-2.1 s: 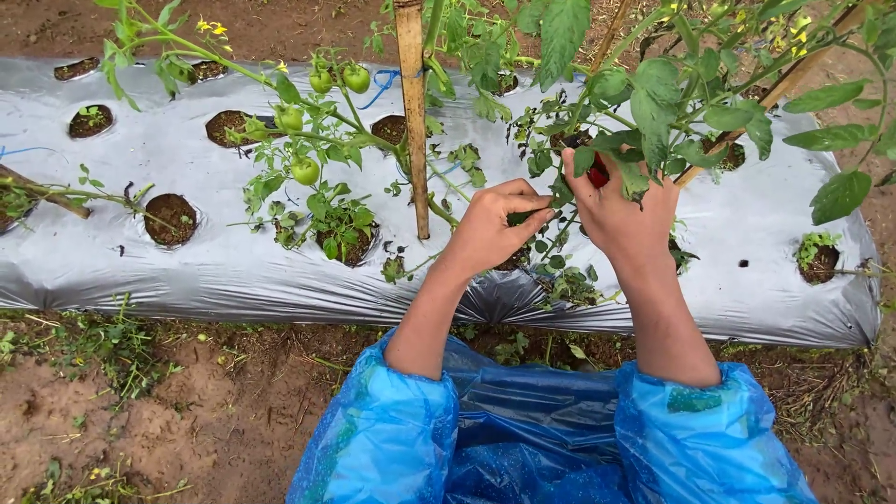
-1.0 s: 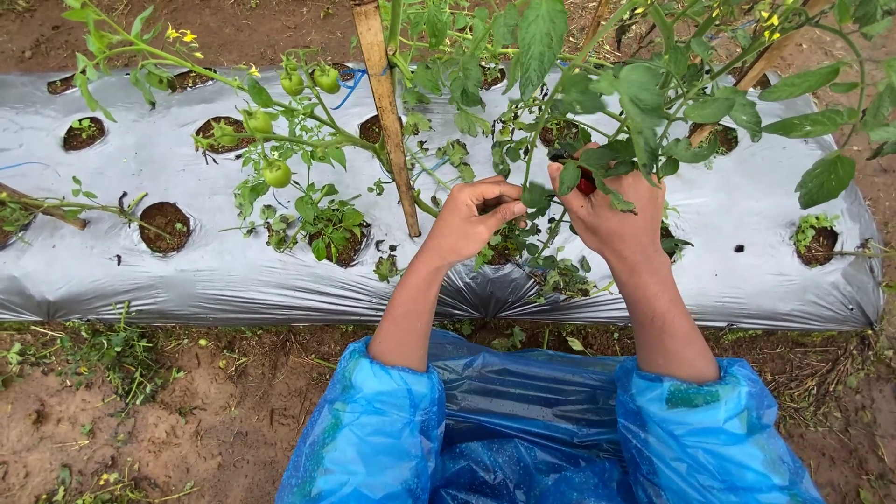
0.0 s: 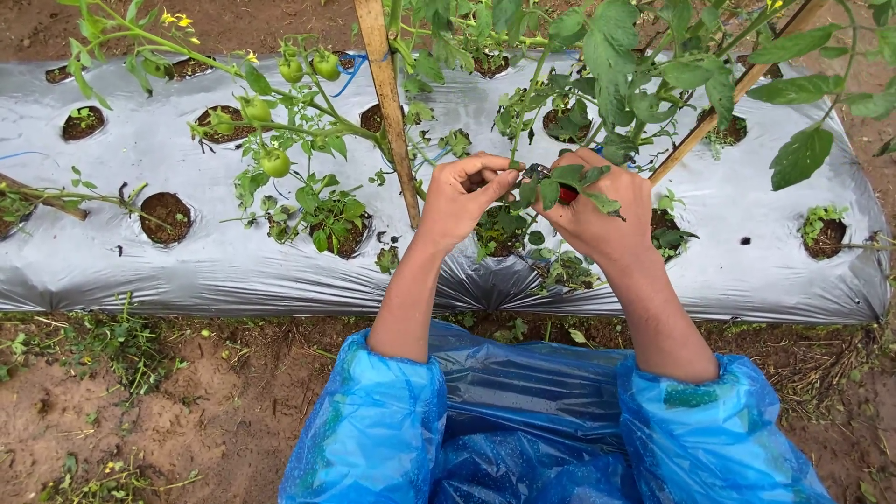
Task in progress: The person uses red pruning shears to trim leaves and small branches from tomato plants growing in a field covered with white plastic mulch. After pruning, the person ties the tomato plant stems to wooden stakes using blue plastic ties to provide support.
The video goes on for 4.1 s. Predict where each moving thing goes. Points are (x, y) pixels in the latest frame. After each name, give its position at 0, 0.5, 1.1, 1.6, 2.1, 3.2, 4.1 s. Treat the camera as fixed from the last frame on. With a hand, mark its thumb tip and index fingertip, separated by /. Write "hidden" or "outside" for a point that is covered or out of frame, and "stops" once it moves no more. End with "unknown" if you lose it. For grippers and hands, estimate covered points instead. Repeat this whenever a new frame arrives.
red utility knife: (563, 190) (566, 157) (527, 153) (549, 199) (614, 203) (832, 204) (652, 226)
small tomato leaf sprig: (549, 182) (500, 184) (500, 193) (477, 181) (492, 193) hidden hidden
left hand: (515, 176)/(519, 166) (497, 152)/(512, 164) (497, 154)/(508, 183) (471, 150)/(487, 163) (496, 200)/(498, 194) (562, 198)/(563, 188) (551, 132)/(555, 97)
right hand: (536, 174)/(556, 178) (551, 156)/(561, 158) (517, 159)/(527, 154) (535, 203)/(547, 202) (593, 213)/(604, 215) outside/(874, 146) (636, 226)/(640, 206)

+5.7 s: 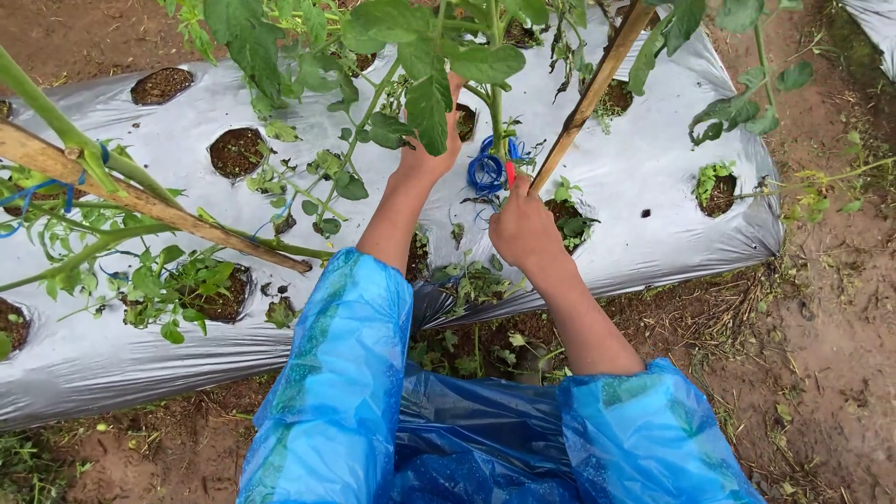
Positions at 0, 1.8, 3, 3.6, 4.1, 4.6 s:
leafy tomato branch: (361, 129) (390, 165) (375, 177) (382, 169) (389, 171) (388, 172)
left hand: (480, 116)/(468, 98) (457, 137)/(454, 127) (460, 133)/(462, 126) (461, 134)/(467, 129) (468, 131)/(475, 128) (470, 127)/(480, 127)
right hand: (502, 216)/(522, 181) (501, 184)/(492, 152) (500, 200)/(494, 164) (517, 188)/(502, 160) (494, 196)/(496, 170) (531, 190)/(483, 186)

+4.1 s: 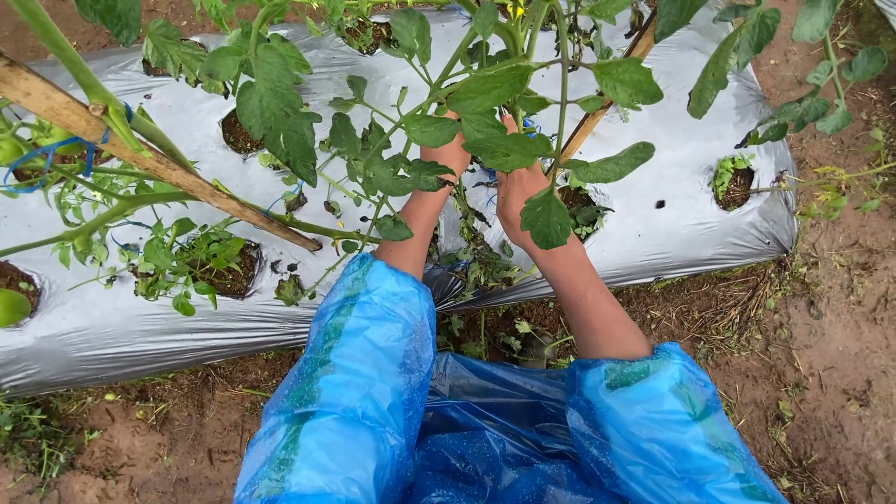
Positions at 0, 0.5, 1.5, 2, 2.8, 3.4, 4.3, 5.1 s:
red utility knife: hidden hidden hidden (537, 212) (568, 220) (576, 221) (567, 71) (543, 43)
bundle of blue plastic ties: (512, 140) (512, 140) (512, 140) (512, 140) (527, 142) (514, 161) (523, 104) (514, 105)
tall tomato plant: (518, 49) (518, 49) (518, 49) (518, 49) (518, 49) (518, 49) (499, 18) (496, 33)
leafy tomato branch: (392, 147) (392, 148) (353, 139) (344, 155) (406, 145) (406, 145) hidden hidden
left hand: (473, 108)/(481, 106) (476, 103)/(486, 105) (454, 114)/(460, 122) (441, 115)/(433, 110) (498, 186)/(509, 171) (481, 184)/(479, 170) (500, 44)/(461, 22) (487, 53)/(474, 22)
right hand: (497, 175)/(500, 148) (534, 168)/(486, 164) (531, 202)/(533, 161) (556, 233)/(559, 210) (574, 249)/(577, 236) (581, 243)/(583, 236) (560, 125)/(579, 52) (546, 107)/(552, 29)

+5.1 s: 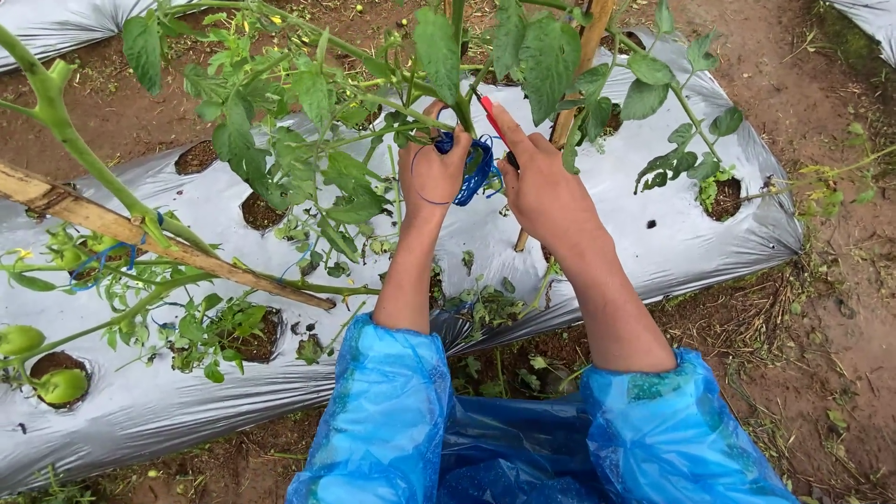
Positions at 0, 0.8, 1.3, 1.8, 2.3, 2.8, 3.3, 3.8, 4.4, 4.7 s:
red utility knife: (491, 115) (454, 122) (455, 125) (514, 206) (508, 283) (446, 204) (420, 218) (246, 368) (412, 259) (414, 241)
bundle of blue plastic ties: (473, 168) (470, 176) (467, 182) (469, 180) (431, 261) (410, 255) (418, 245) (382, 227) (420, 192) (432, 194)
left hand: (455, 123)/(440, 100) (452, 133)/(436, 105) (451, 136)/(433, 108) (461, 142)/(442, 125) (438, 246)/(422, 232) (409, 245)/(397, 233) (405, 233)/(397, 219) (384, 218)/(368, 211) (381, 211)/(389, 197) (393, 221)/(395, 200)
right hand: (504, 164)/(496, 103) (500, 168)/(487, 109) (491, 167)/(481, 110) (534, 206)/(541, 175) (519, 266)/(525, 267) (493, 208)/(501, 182) (490, 214)/(499, 190) (468, 289)/(482, 296) (468, 249)/(458, 248) (444, 223)/(435, 223)

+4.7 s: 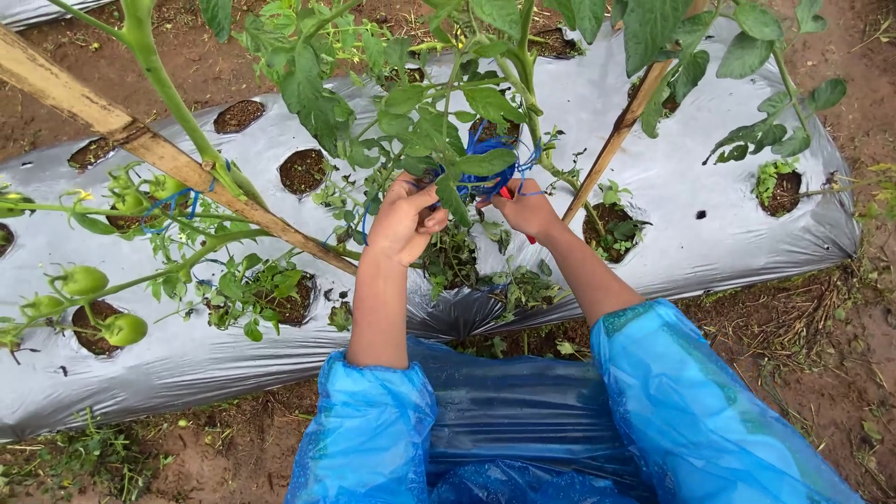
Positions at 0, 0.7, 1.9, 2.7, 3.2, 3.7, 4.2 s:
red utility knife: (510, 199) (504, 199) (543, 219) stops
bundle of blue plastic ties: (483, 165) (482, 183) (500, 203) (527, 249) (593, 230) (548, 220) (509, 176)
left hand: (438, 191)/(441, 170) (450, 194)/(460, 183) (460, 211)/(461, 185) (525, 234)/(533, 219) (477, 215)/(470, 192) (543, 212)/(543, 213) (491, 188)/(491, 184)
right hand: (490, 197)/(480, 196) (492, 211)/(504, 204) (533, 221)/(535, 221) (558, 251)/(550, 239) (602, 225)/(611, 210) (557, 226)/(566, 212) (554, 235)/(561, 219)

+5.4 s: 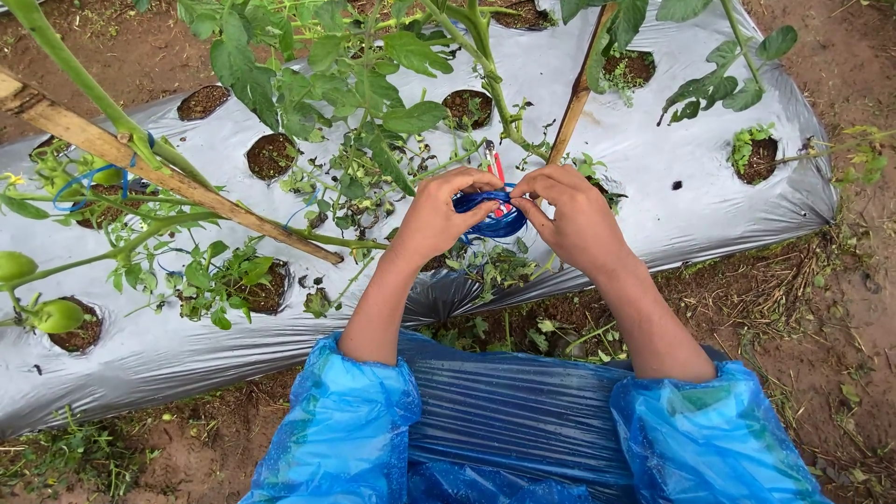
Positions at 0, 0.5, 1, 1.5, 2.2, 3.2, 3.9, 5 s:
bundle of blue plastic ties: (490, 213) (482, 213) (471, 216) (453, 196) (488, 198) stops
single blue plastic tie: hidden (520, 179) (559, 168) (619, 180) hidden hidden (604, 118) (557, 95)
tall tomato plant: (484, 56) (484, 56) (484, 56) (484, 56) (484, 56) outside (559, 2) (564, 6)
left hand: (495, 200)/(501, 183) (479, 190)/(486, 183) (462, 195)/(467, 187) (438, 185)/(439, 178) (506, 154)/(475, 115) (556, 147)/(529, 92) (547, 147)/(548, 98) (528, 130)/(542, 98)
right hand: (521, 199)/(515, 193) (539, 183)/(535, 183) (603, 161)/(598, 160) (644, 189)/(637, 186) (611, 202)/(597, 203) (612, 182)/(596, 176) (622, 141)/(615, 136) (587, 105)/(580, 98)

